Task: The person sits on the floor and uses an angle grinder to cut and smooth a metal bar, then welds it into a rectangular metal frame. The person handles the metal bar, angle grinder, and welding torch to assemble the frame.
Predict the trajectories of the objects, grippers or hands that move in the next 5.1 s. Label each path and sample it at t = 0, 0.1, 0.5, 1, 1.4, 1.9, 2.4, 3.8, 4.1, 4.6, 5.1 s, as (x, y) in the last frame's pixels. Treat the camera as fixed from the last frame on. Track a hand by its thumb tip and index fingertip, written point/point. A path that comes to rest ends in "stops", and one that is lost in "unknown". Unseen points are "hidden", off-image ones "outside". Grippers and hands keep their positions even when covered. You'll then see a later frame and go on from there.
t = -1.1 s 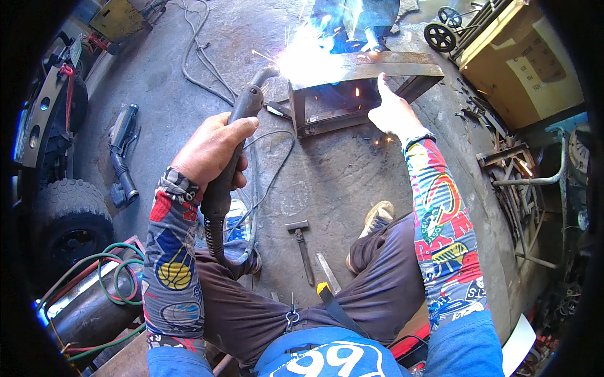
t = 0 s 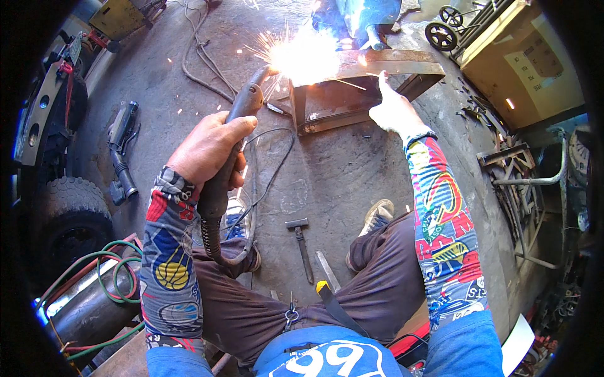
black welding torch: (231, 143) (230, 143) (229, 142) (230, 143) (228, 144) (227, 146) (228, 146) (225, 148) (228, 146) (225, 146) (214, 121)
rectangular metal frame: (363, 85) (363, 85) (363, 85) (363, 84) (363, 84) (363, 84) (364, 85) (362, 85) (362, 85) (362, 86) (372, 71)
left hand: (256, 120)/(245, 132) (256, 119)/(245, 132) (254, 120)/(244, 131) (254, 121)/(244, 132) (254, 120)/(241, 133) (251, 125)/(243, 136) (254, 122)/(243, 135) (251, 126)/(240, 138) (252, 124)/(239, 134) (253, 117)/(241, 130) (179, 90)/(215, 94)
right hand: (379, 113)/(387, 74) (379, 111)/(387, 73) (379, 112)/(387, 74) (379, 111)/(388, 72) (378, 111)/(387, 73) (380, 105)/(388, 71) (380, 107)/(387, 73) (381, 106)/(387, 73) (381, 105)/(387, 73) (381, 106)/(388, 73) (393, 98)/(389, 83)

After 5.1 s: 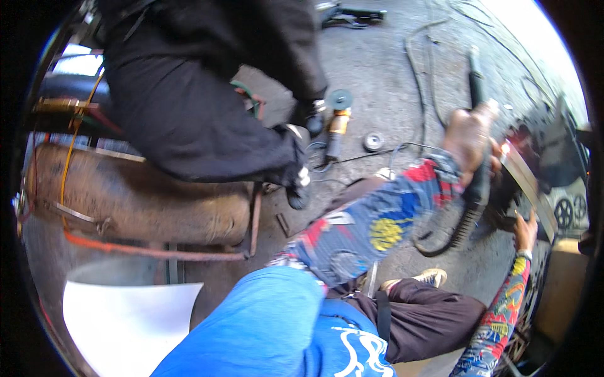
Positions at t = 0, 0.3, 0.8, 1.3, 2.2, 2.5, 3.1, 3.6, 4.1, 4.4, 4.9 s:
black welding torch: (479, 137) (486, 126) (493, 127) (490, 123) (512, 107) (431, 99) (432, 111) (343, 133) (403, 183) (396, 184) (396, 184)
rectangular metal frame: (522, 190) (532, 206) (499, 205) (502, 195) (512, 204) (493, 188) (497, 188) (496, 186) (491, 192) (491, 194) (492, 201)
yellow angle grinder: (338, 123) (338, 123) (338, 123) (338, 123) (338, 123) (338, 123) (338, 123) (338, 123) (338, 123) (338, 123) (365, 110)
left hand: (489, 99)/(490, 124) (503, 112)/(507, 136) (492, 82)/(497, 108) (482, 72)/(477, 93) (514, 89)/(506, 103) (406, 51)/(421, 71) (451, 113)/(443, 125) (324, 110)/(345, 119) (416, 180)/(410, 188) (337, 144)/(313, 134) (361, 144)/(350, 139)
right hand: (516, 220)/(522, 208) (529, 209)/(535, 206) (522, 219)/(516, 221) (521, 210)/(513, 211) (527, 209)/(522, 206) (530, 202)/(524, 196) (529, 197)/(518, 193) (533, 197)/(525, 202) (541, 210)/(537, 215) (542, 215)/(533, 217) (538, 223)/(529, 227)

